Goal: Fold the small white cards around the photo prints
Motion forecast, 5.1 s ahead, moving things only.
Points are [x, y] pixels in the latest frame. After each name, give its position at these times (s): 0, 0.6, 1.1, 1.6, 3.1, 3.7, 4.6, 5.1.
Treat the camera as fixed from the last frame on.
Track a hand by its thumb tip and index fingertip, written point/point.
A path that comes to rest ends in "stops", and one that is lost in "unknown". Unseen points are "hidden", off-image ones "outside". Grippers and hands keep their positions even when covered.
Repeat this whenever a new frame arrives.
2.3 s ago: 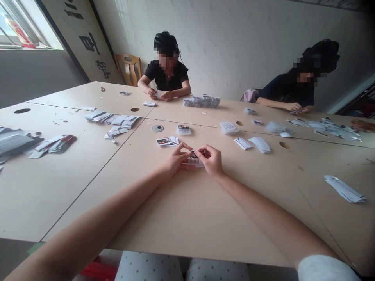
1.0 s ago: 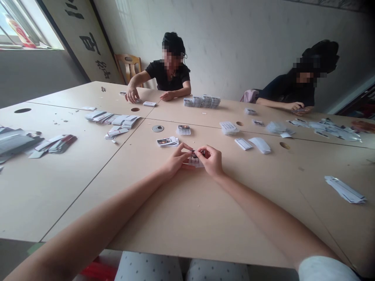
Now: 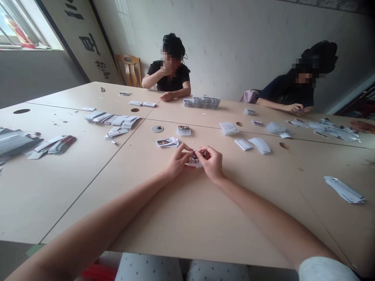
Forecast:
left hand: [196, 151]/[191, 153] [198, 155]/[191, 153] [197, 158]/[191, 152] [196, 154]/[189, 152] [192, 149]/[186, 152] [197, 159]/[188, 151] stops

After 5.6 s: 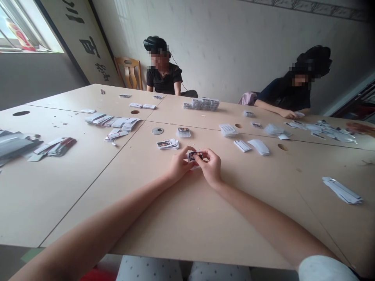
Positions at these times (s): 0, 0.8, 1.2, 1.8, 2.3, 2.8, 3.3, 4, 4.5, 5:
right hand: [195, 155]/[198, 155] [196, 158]/[196, 162] [196, 158]/[195, 162] [197, 158]/[198, 161] stops

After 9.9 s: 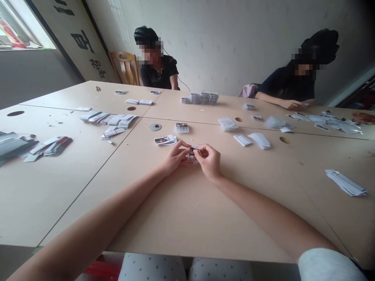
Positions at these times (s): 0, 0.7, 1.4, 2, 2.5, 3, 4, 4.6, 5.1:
left hand: [192, 149]/[189, 150] [193, 149]/[189, 150] [193, 149]/[189, 150] [192, 148]/[188, 150] [192, 148]/[188, 149] [191, 147]/[187, 149] [192, 154]/[185, 147] stops
right hand: [196, 151]/[199, 156] [196, 149]/[197, 152] [195, 150]/[197, 150] [195, 149]/[197, 150] [197, 147]/[203, 152] [199, 146]/[201, 150] [203, 143]/[203, 147] [197, 146]/[201, 147] [209, 141]/[209, 139]

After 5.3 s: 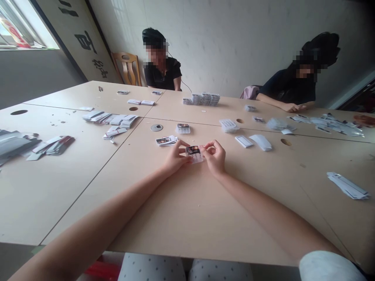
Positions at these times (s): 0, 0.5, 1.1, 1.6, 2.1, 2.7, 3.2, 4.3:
right hand: [201, 146]/[205, 149] [202, 144]/[203, 148] [201, 146]/[201, 149] [204, 143]/[202, 150] [201, 147]/[201, 149] [204, 143]/[203, 150] [197, 150]/[198, 152] [197, 151]/[197, 153]

